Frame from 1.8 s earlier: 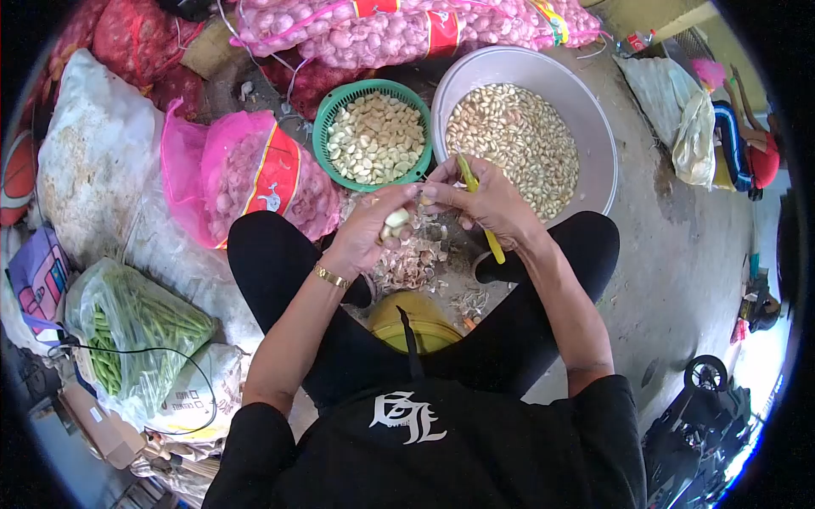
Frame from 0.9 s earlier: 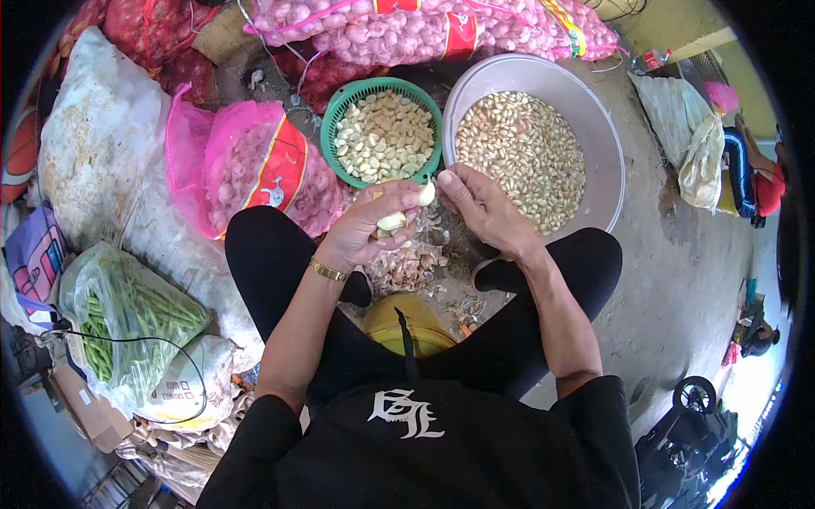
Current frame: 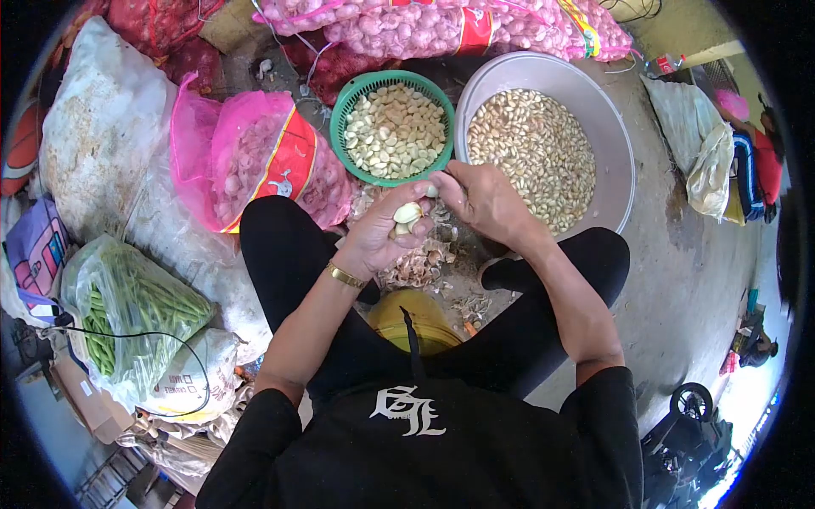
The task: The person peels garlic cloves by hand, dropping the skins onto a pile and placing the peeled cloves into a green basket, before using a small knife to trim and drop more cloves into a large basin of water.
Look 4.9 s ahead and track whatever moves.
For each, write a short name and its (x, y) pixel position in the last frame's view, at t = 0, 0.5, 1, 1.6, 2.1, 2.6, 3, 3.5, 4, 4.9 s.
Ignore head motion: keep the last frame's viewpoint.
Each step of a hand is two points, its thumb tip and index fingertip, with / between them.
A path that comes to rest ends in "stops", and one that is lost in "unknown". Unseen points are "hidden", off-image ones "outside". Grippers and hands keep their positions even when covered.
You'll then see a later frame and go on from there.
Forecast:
small yellow-handled knife: hidden (469, 191) (410, 181) (429, 230) (485, 221) (462, 214) (422, 194) (398, 178) (413, 170) (408, 166)
handful of garlic cloves: (406, 218) (382, 226) (374, 223) (378, 247) (343, 226) (339, 223) (341, 216) (345, 218) (354, 205) (352, 200)
garlic clove: (432, 190) (410, 189) (391, 187) (406, 222) (368, 190) (361, 193) (360, 185) (350, 178) (363, 168) (361, 166)
left hand: (416, 186)/(428, 190) (388, 188)/(415, 183) (383, 190)/(393, 179) (390, 214)/(397, 206) (346, 186)/(356, 176) (344, 190)/(351, 182) (343, 181)/(357, 169) (341, 184)/(350, 177) (350, 170)/(360, 168) (346, 166)/(359, 167)
right hand: (434, 182)/(456, 189) (413, 204)/(434, 182) (402, 197)/(424, 181) (408, 253)/(427, 223) (416, 235)/(438, 224) (414, 234)/(422, 205) (367, 183)/(369, 186) (360, 184)/(363, 179) (379, 172)/(377, 170) (373, 165)/(376, 165)

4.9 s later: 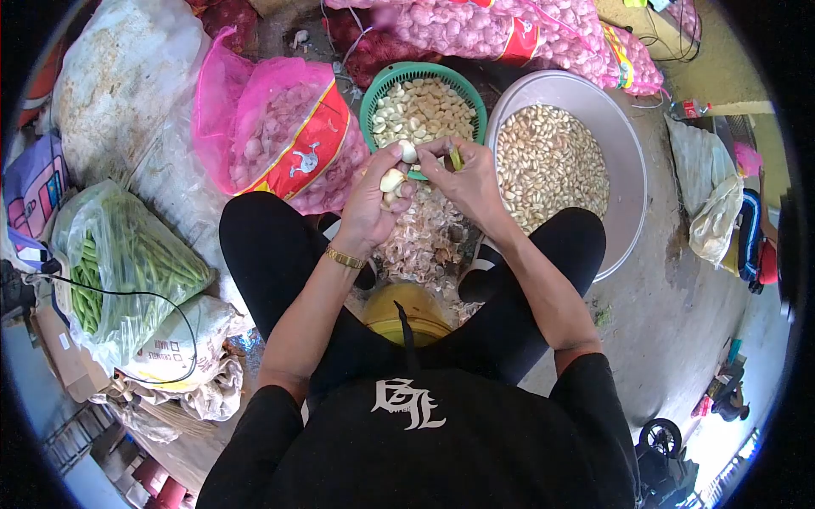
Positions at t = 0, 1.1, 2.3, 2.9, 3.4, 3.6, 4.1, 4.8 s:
small yellow-handled knife: (456, 160) (456, 152) (459, 148) (452, 171) (446, 175) (444, 179) (460, 148) (561, 310)
handful of garlic cloves: (391, 185) (394, 187) (377, 184) (380, 185) (379, 187) (377, 187) (378, 188) (387, 149)
garlic clove: (407, 151) (405, 150) (432, 124) hidden hidden hidden hidden hidden
garlic clove: hidden hidden hidden (406, 144) (390, 144) (388, 149) (397, 142) (396, 122)
left hand: (391, 148)/(403, 152) (395, 151)/(405, 154) (373, 142)/(395, 140) (376, 140)/(391, 143) (378, 146)/(397, 141) (379, 145)/(392, 141) (376, 138)/(395, 148) (376, 115)/(394, 131)
right hand: (422, 153)/(422, 154) (418, 150)/(429, 156) (426, 150)/(438, 140) (409, 147)/(410, 141) (403, 155)/(405, 157) (401, 151)/(406, 154) (419, 139)/(427, 125) (559, 266)/(556, 274)

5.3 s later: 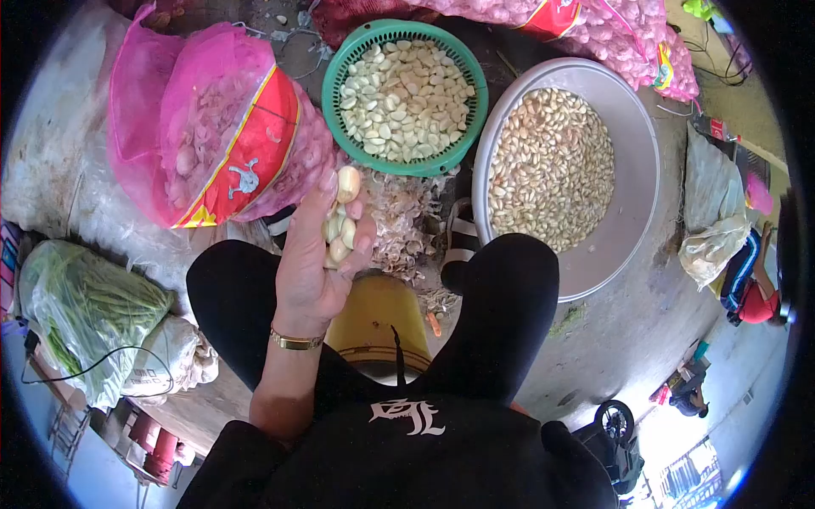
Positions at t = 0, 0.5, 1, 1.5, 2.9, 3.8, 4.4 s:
small yellow-handled knife: hidden hidden hidden (637, 329) (494, 238) (442, 239) (445, 273)
handful of garlic cloves: (339, 234) (359, 300) (340, 319) (387, 301) (355, 263) (330, 310) (277, 286)
garlic clove: (348, 183) (366, 250) (343, 279) (427, 254) (394, 213) (336, 258) (266, 226)
left hand: (316, 177)/(348, 187) (334, 247)/(362, 253) (321, 279)/(344, 274) (391, 250)/(420, 253) (361, 185)/(386, 216) (298, 249)/(344, 258) (224, 231)/(277, 188)
right hand: (506, 340)/(500, 343) (520, 313)/(513, 319) (549, 283)/(537, 290) (669, 303)/(649, 296) (403, 251)/(439, 186) (343, 255)/(389, 211) (374, 314)/(400, 264)

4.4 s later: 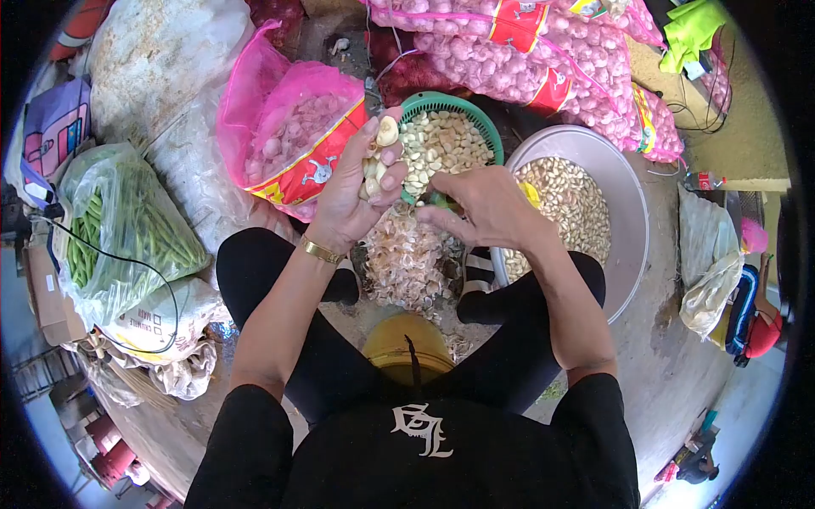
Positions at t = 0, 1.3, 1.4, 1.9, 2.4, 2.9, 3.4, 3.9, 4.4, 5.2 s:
small yellow-handled knife: (478, 197) (455, 156) (454, 156) (450, 164) (431, 168) (429, 170) (440, 171) (448, 164) (448, 207) (428, 164)
handful of garlic cloves: (373, 177) (386, 192) (389, 193) (388, 195) (384, 196) (380, 197) (383, 196) (385, 199) (360, 182) (386, 186)
garlic clove: (387, 131) (407, 156) (408, 156) (408, 160) (406, 163) (404, 166) (407, 168) (405, 162) (376, 141) (406, 149)
left hand: (365, 123)/(399, 115) (395, 136)/(405, 159) (397, 137)/(405, 158) (399, 142)/(401, 158) (399, 147)/(399, 158) (399, 153)/(397, 163) (402, 148)/(398, 161) (392, 145)/(412, 150) (358, 131)/(381, 134) (393, 142)/(392, 149)
right hand: (427, 226)/(448, 196) (405, 178)/(441, 143) (402, 176)/(442, 143) (400, 175)/(442, 158) (396, 181)/(433, 168) (395, 191)/(428, 168) (402, 184)/(432, 167) (405, 188)/(433, 156) (392, 246)/(414, 211) (403, 165)/(400, 139)

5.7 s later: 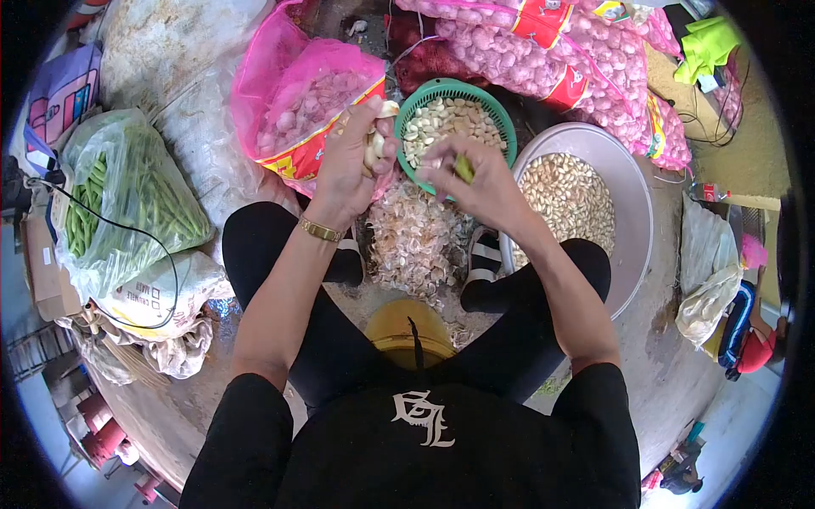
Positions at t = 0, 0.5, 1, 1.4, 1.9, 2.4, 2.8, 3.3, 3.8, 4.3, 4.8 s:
small yellow-handled knife: (463, 168) (479, 143) (487, 147) (473, 152) (477, 141) (487, 143) (480, 163) (455, 177) (478, 146) stops
handful of garlic cloves: (374, 149) (403, 167) (404, 158) (417, 163) (414, 165) (410, 174) (386, 162) (378, 164) (397, 175) (406, 170) (404, 171)
garlic clove: (388, 109) (433, 132) hidden hidden hidden hidden hidden hidden hidden hidden hidden
garlic clove: hidden hidden hidden hidden (433, 133) (439, 141) (406, 126) (406, 125) (431, 136) (433, 130) (430, 137)
left hand: (373, 99)/(385, 114) (419, 122)/(420, 133) (396, 107)/(419, 126) (417, 115)/(436, 133) (410, 114)/(435, 141) (423, 129)/(443, 135) (405, 129)/(412, 120) (391, 122)/(400, 122) (420, 132)/(427, 140) (419, 126)/(431, 132) (417, 122)/(433, 136)
right hand: (431, 165)/(429, 156) (440, 141)/(439, 125) (448, 145)/(453, 127) (444, 161)/(452, 138) (444, 141)/(452, 132) (452, 136)/(455, 134) (444, 168)/(446, 159) (423, 191)/(427, 167) (436, 144)/(438, 133) (441, 138)/(442, 133) (446, 143)/(452, 124)

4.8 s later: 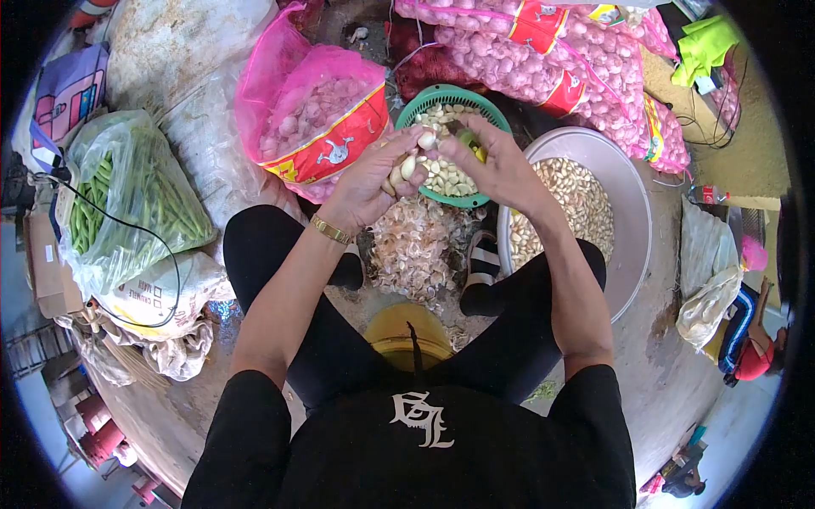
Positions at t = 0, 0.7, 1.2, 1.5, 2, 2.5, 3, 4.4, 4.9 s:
small yellow-handled knife: (472, 144) (473, 152) (469, 159) (463, 152) (457, 139) (435, 172) (455, 189) hidden hidden
handful of garlic cloves: (401, 173) (411, 178) (403, 175) (405, 177) (408, 179) (388, 164) (378, 167) hidden (416, 188)
garlic clove: (427, 140) (434, 150) (426, 147) (420, 141) (429, 135) (408, 119) (405, 126) (435, 146) (440, 144)
left hand: (414, 125)/(430, 139) (425, 135)/(432, 145) (425, 136)/(427, 153) (409, 136)/(420, 153) (423, 139)/(433, 138) (399, 122)/(408, 118) (395, 124)/(405, 117) (426, 150)/(428, 138) (438, 152)/(445, 136)
right hand: (441, 145)/(448, 128) (435, 158)/(465, 151) (427, 164)/(456, 152) (423, 154)/(452, 145) (433, 149)/(459, 139) (430, 182)/(450, 173) (424, 208)/(438, 182) (437, 147)/(445, 156) (445, 142)/(429, 144)

